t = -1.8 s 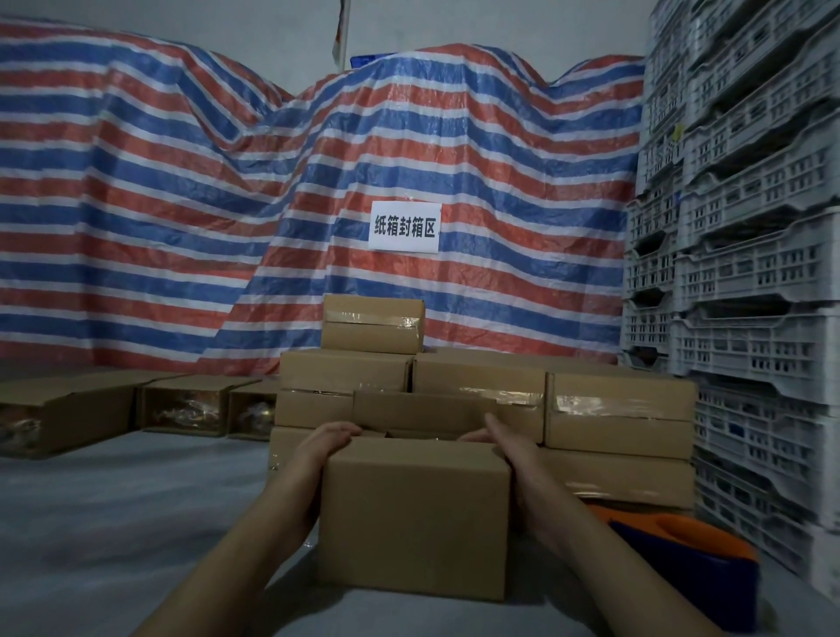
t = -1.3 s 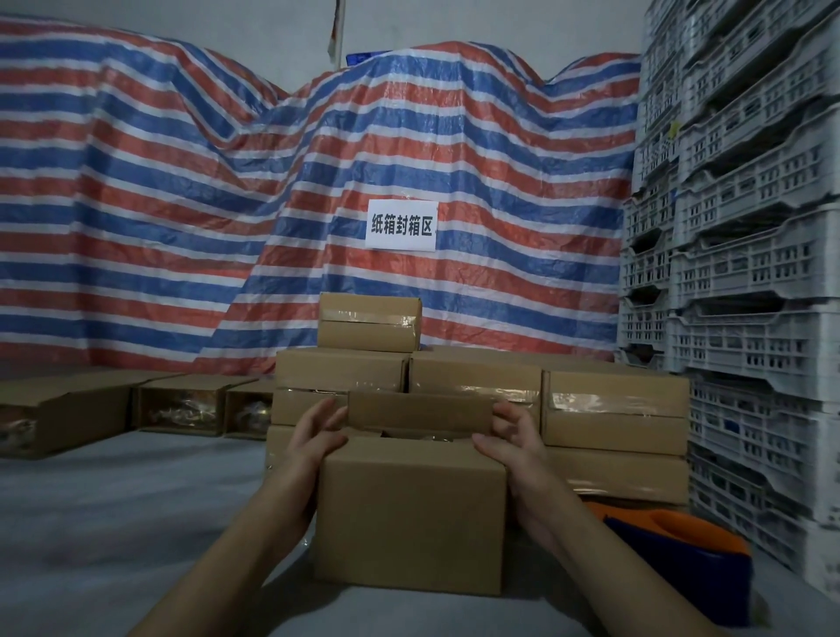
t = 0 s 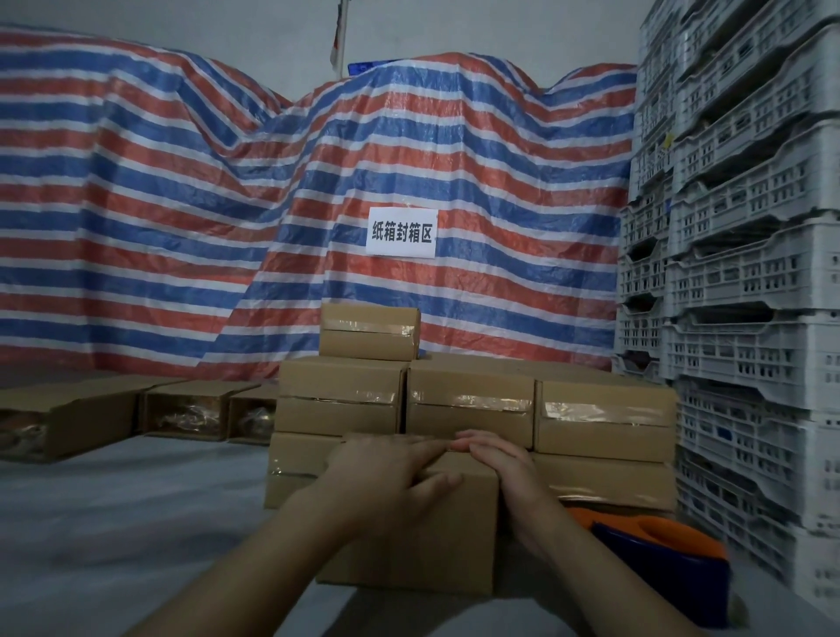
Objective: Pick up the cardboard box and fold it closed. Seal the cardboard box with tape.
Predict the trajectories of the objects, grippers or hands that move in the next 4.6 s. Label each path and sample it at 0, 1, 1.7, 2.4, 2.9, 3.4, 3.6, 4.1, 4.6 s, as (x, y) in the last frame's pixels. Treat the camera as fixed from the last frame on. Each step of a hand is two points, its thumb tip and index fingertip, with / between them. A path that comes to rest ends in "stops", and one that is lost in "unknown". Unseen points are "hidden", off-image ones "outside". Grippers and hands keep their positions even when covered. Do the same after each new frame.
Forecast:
orange and blue tape dispenser: (659, 565) (592, 515) (461, 403) (454, 404) (459, 405) (441, 421) stops
left hand: (460, 476)/(456, 435) (462, 461)/(449, 440) (373, 371)/(412, 408) (386, 392)/(387, 401) (343, 399)/(355, 405) (300, 428)/(302, 441) (300, 438)/(298, 452) (321, 444)/(313, 454) (333, 450)/(331, 482)
right hand: (469, 445)/(449, 444) (575, 473)/(610, 494) (435, 340)/(437, 363) (428, 340)/(428, 367) (422, 346)/(435, 373) (393, 375)/(414, 388) (392, 380)/(411, 390) (397, 382)/(411, 389) (392, 389)/(410, 399)

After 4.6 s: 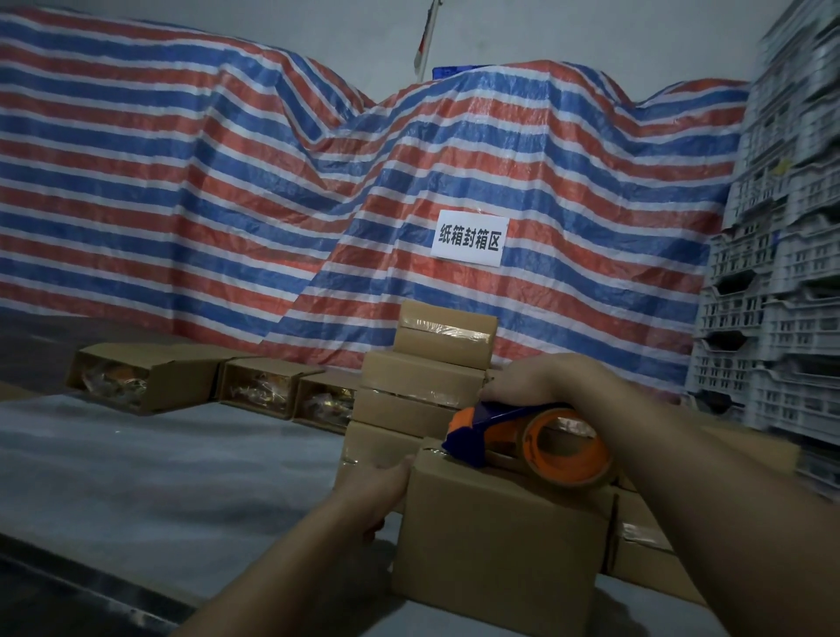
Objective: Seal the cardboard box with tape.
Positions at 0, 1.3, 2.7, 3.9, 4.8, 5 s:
orange and blue tape dispenser: (535, 443) (676, 471) (790, 535) (776, 570) (784, 622) outside
left hand: (412, 449)/(406, 480) (439, 439)/(431, 449) (620, 537)/(576, 478) (606, 574)/(601, 482) (637, 555)/(609, 493) (575, 430)/(543, 395)
right hand: (475, 397)/(491, 409) (556, 418)/(581, 426) (621, 438)/(651, 471) (675, 508)/(710, 527) (631, 508)/(647, 531) (594, 478)/(574, 492)

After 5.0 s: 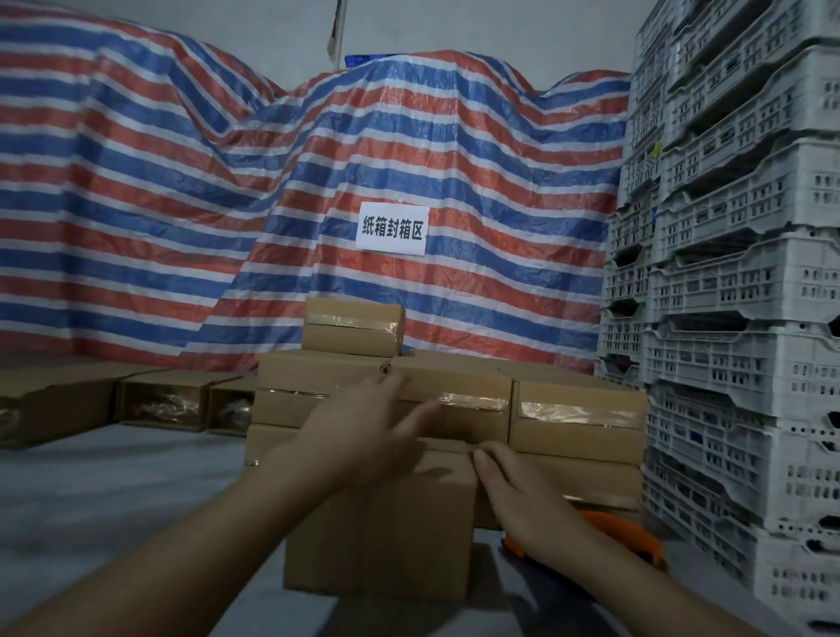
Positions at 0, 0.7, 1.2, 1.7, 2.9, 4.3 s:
left hand: (442, 404)/(423, 376) (313, 419)/(303, 403) (340, 417)/(329, 377) (339, 438)/(347, 413) (305, 440)/(315, 441) (298, 440)/(318, 442)
right hand: (468, 446)/(456, 461) (457, 461)/(486, 417) (460, 422)/(483, 371) (435, 446)/(417, 416) (428, 447)/(429, 464) (429, 443)/(424, 464)

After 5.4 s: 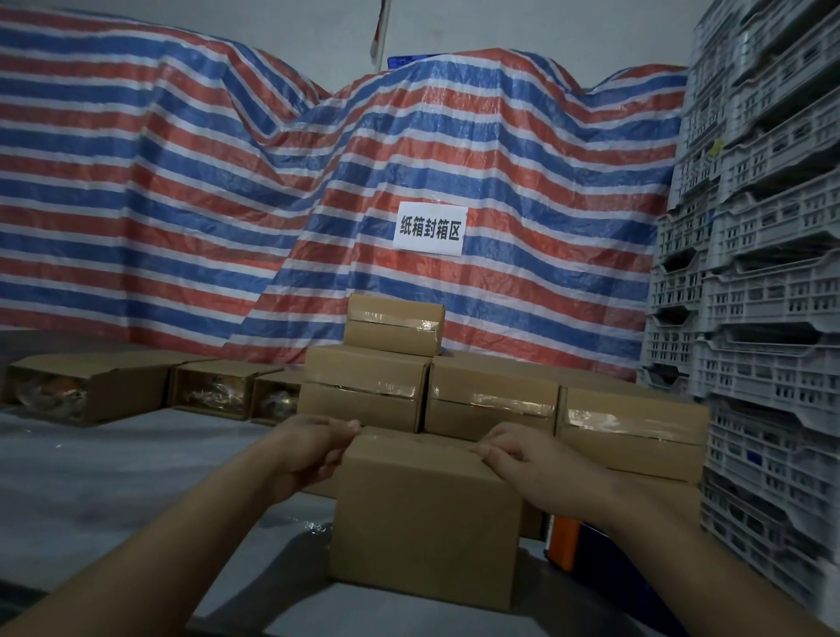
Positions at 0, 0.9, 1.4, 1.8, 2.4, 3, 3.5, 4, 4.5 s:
left hand: (359, 427)/(364, 441) (340, 426)/(350, 425) (334, 451)/(354, 437) (354, 449)/(366, 458) (363, 471)/(364, 477) (414, 437)/(409, 445) (410, 437)/(406, 450) (405, 436)/(403, 429) (403, 434)/(391, 410)
right hand: (476, 443)/(469, 463) (476, 441)/(468, 464) (477, 440)/(470, 464) (477, 441)/(466, 465) (477, 441)/(463, 460) (479, 443)/(462, 438) (525, 456)/(518, 461) (506, 480)/(494, 487) (527, 476)/(510, 474)

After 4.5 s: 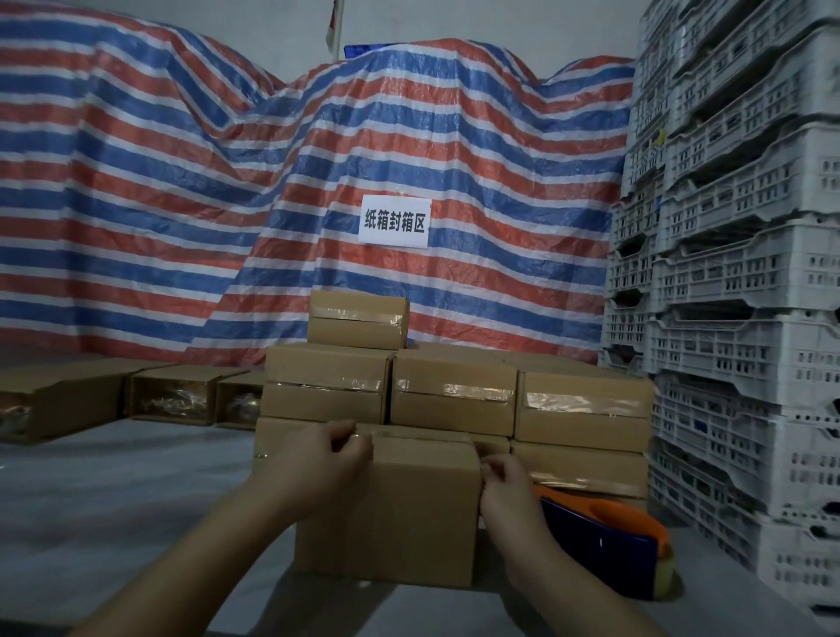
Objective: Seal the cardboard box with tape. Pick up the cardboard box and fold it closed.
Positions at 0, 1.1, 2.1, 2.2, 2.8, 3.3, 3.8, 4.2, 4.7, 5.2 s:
brown cardboard box: (387, 508) (428, 398) (459, 316) (458, 323) (456, 335) stops
left hand: (366, 428)/(355, 405) (373, 337)/(363, 352) (447, 285)/(420, 275) (445, 288)/(420, 283) (435, 297)/(422, 289) (401, 263)/(390, 283) (354, 278)/(342, 303) (232, 271)/(220, 317) (129, 383)/(126, 401) (33, 382)/(46, 429)
right hand: (488, 459)/(472, 458) (480, 396)/(498, 354) (482, 288)/(481, 312) (479, 293)/(479, 316) (495, 299)/(488, 323) (523, 283)/(515, 290) (487, 280)/(481, 299) (417, 291)/(407, 314) (293, 336)/(286, 358) (130, 374)/(134, 388)

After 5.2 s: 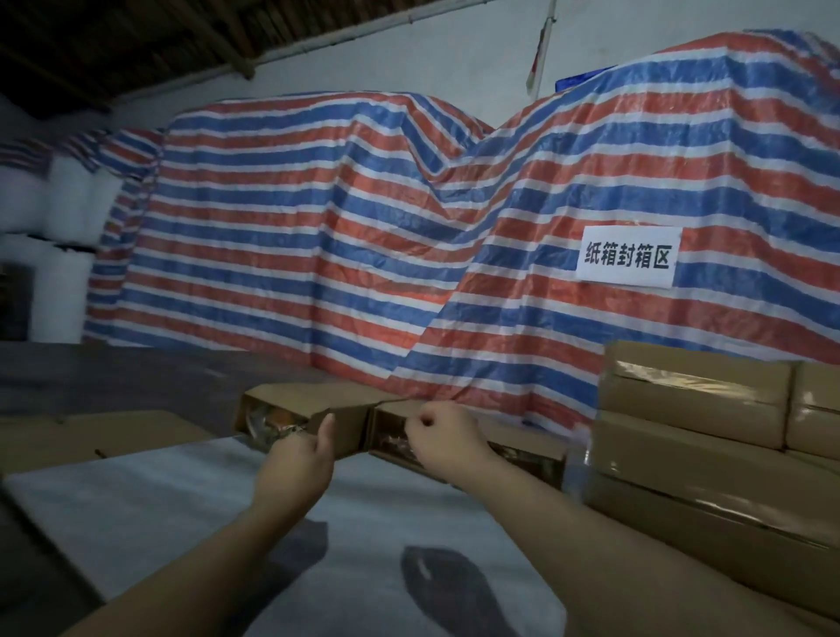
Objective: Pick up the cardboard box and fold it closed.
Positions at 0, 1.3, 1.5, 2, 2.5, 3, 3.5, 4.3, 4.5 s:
brown cardboard box: (299, 418) (317, 424) (313, 458) (471, 602) outside outside outside outside outside
left hand: (327, 415)/(330, 469) (253, 392)/(217, 401) (266, 352)/(249, 365) (424, 435)/(402, 446) (793, 556)/(786, 575) outside outside outside outside
right hand: (412, 421)/(422, 442) (362, 378)/(355, 387) (387, 399)/(385, 401) (571, 485)/(561, 475) outside outside outside outside outside

